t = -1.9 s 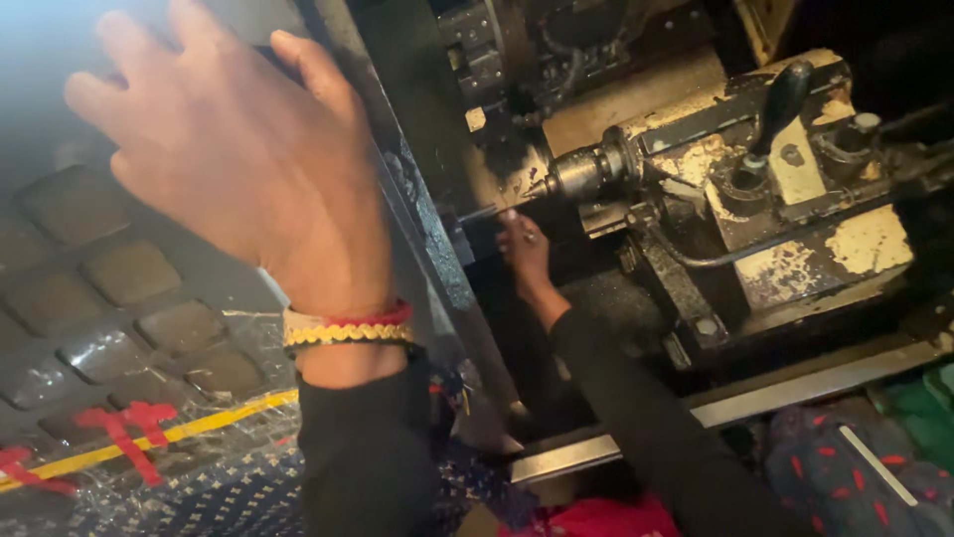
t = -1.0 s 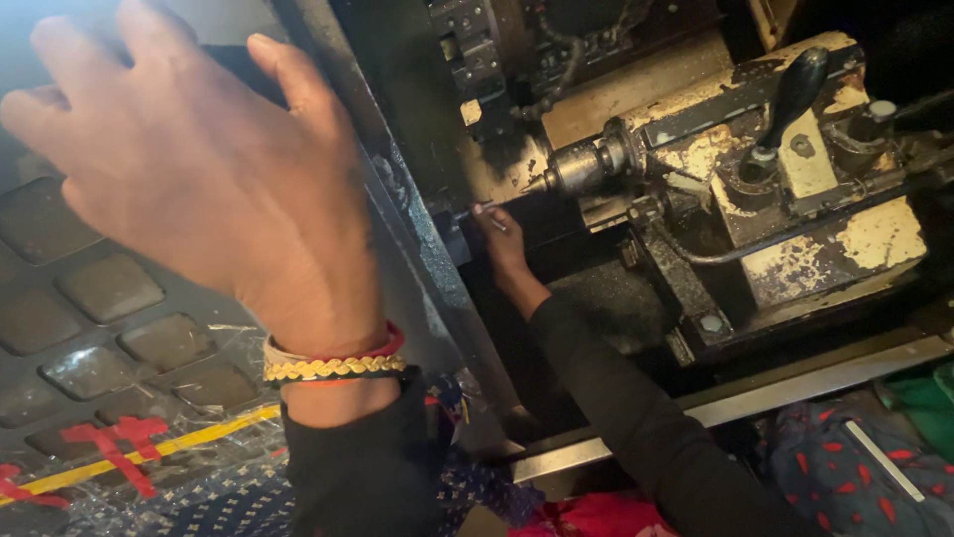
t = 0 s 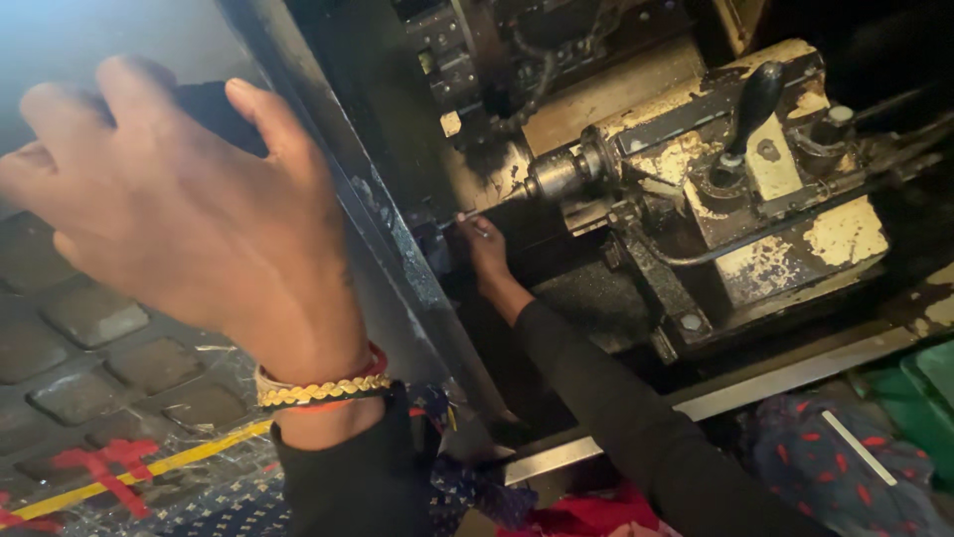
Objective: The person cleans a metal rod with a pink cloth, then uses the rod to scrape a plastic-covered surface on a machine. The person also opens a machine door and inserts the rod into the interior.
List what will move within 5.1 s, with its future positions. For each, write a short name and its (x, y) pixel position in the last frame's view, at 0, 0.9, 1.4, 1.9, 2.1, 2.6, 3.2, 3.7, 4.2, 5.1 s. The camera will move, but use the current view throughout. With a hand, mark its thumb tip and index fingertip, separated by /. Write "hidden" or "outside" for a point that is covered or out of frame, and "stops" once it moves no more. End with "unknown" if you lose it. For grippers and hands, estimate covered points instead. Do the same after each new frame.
sliding machine door with handle: (157, 325) (171, 319) (193, 317) (216, 303) (229, 296) (219, 316) (189, 345) (185, 342) (188, 349) (215, 342)
thin steel rod: (473, 213) (508, 223) (494, 219) (503, 231) (495, 229) (497, 235) (484, 239) (491, 241) (487, 242) (495, 239)
thin steel rod: (480, 230) (469, 226) (474, 224) (482, 223) (476, 219) (473, 228) (459, 232) (461, 232) (458, 235) (469, 231)
left hand: (239, 139)/(177, 136) (247, 115)/(148, 56) (255, 118)/(179, 86) (271, 100)/(192, 81) (281, 93)/(211, 78) (268, 120)/(205, 108) (239, 124)/(195, 153) (236, 130)/(190, 132) (227, 140)/(180, 159) (262, 121)/(218, 152)
right hand: (460, 216)/(459, 225) (486, 223)/(473, 219) (477, 216)/(461, 227) (463, 227)/(472, 224) (463, 229)/(467, 219) (465, 230)/(470, 224) (451, 237)/(456, 229) (452, 238)/(455, 229) (452, 242)/(453, 233) (460, 237)/(462, 229)

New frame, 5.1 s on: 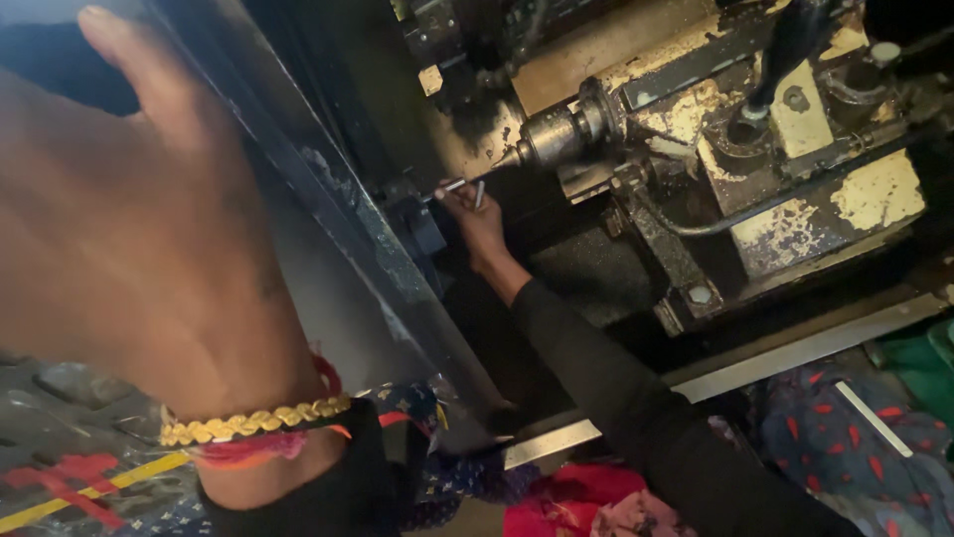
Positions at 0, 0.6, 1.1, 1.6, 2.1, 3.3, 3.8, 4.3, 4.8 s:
sliding machine door with handle: (97, 380) (113, 349) (121, 333) (126, 295) (236, 149) (160, 270) (149, 284) (152, 294) (141, 301)
thin steel rod: (479, 194) (470, 174) (471, 177) (649, 199) outside hidden hidden hidden outside
thin steel rod: (447, 188) (449, 171) (442, 181) (385, 221) stops
left hand: (102, 90)/(54, 138) (96, 35)/(81, 118) (89, 70)/outside (62, 64)/outside (203, 248)/(84, 235) (330, 360)/(311, 346) (337, 372)/(308, 349) (334, 376)/(307, 351) (331, 377)/(306, 355)
right hand: (439, 195)/(442, 185) (436, 178)/(443, 167) (447, 185)/(449, 183) (530, 264)/(523, 260) outside outside outside outside outside

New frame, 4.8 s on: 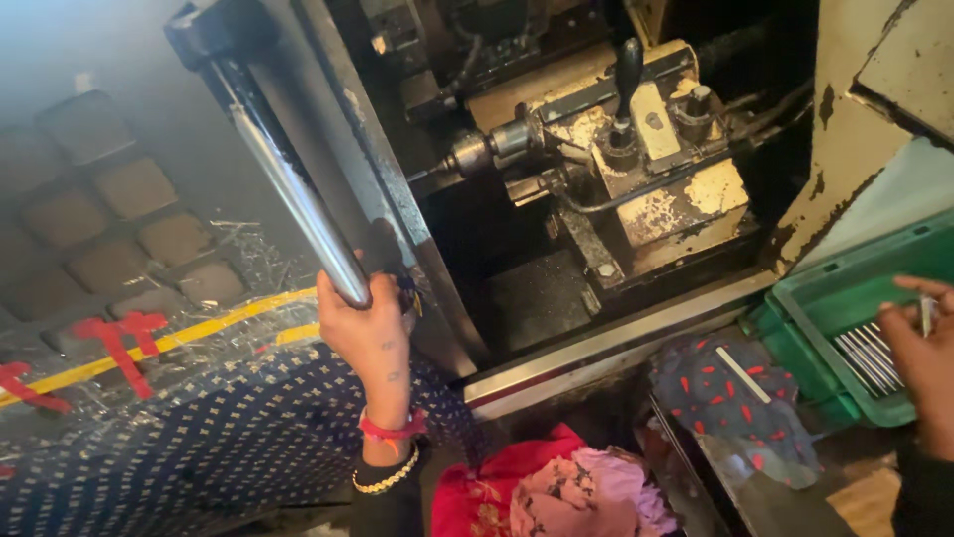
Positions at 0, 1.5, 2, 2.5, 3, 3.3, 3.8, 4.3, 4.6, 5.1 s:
sliding machine door with handle: (179, 224) (420, 180) (382, 195) (309, 324) stops
thin steel rod: (926, 315) hidden (743, 423) (655, 441) (521, 459) (585, 432) (478, 486) (488, 483) (472, 485) (463, 497)
silver hexagonal gauge sleeve: (742, 374) hidden hidden (572, 432) (415, 486) (407, 488) (360, 497) (351, 498) stops
left hand: (379, 275)/(360, 257) (803, 113)/(699, 58) (836, 97)/(709, 40) (559, 475)/(557, 446) (449, 474)/(461, 466) (442, 473)/(459, 469) (407, 480)/(421, 468) (415, 484)/(408, 467) stops
right hand: (883, 309)/(896, 298) (735, 419)/(757, 407) (732, 419)/(746, 413) (617, 447)/(618, 440) (526, 465)/(505, 447) (577, 435)/(577, 412) (479, 500)/(477, 487) (480, 490)/(481, 476) (464, 498)/(469, 480) (455, 511)/(460, 495)

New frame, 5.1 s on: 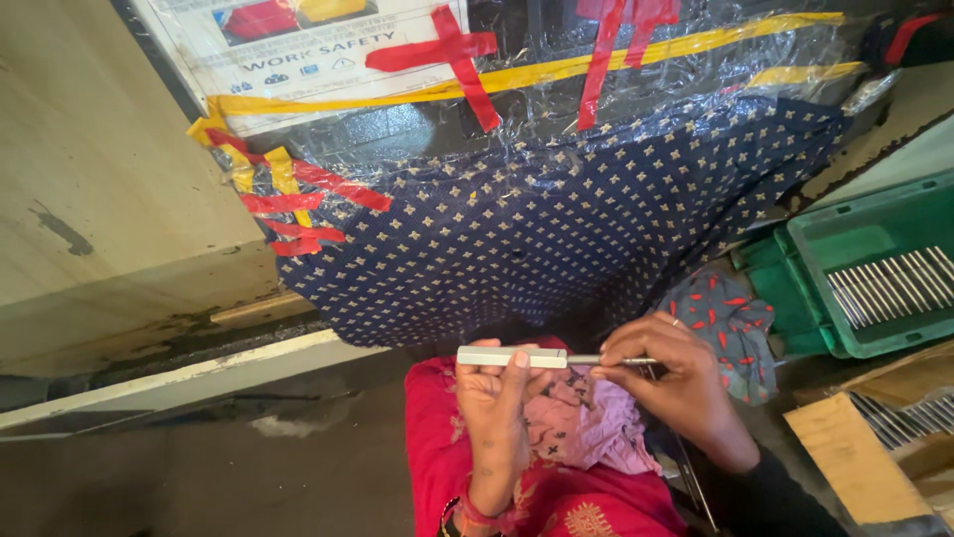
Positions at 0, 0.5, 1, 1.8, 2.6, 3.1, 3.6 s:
thin steel rod: (611, 359) (615, 359) (615, 358) (633, 319) (617, 312) (613, 308) (606, 307)
silver hexagonal gauge sleeve: (511, 357) (511, 355) (513, 355) (513, 324) (501, 325) stops
left hand: (519, 356)/(494, 341) (517, 354)/(495, 341) (520, 353)/(499, 340) (521, 321)/(489, 306) (508, 322)/(480, 310) stops
right hand: (597, 374)/(611, 357) (597, 371)/(610, 348) (603, 371)/(612, 351) (630, 313)/(627, 289) (629, 329)/(634, 308) (630, 332)/(619, 299) (636, 324)/(638, 289)

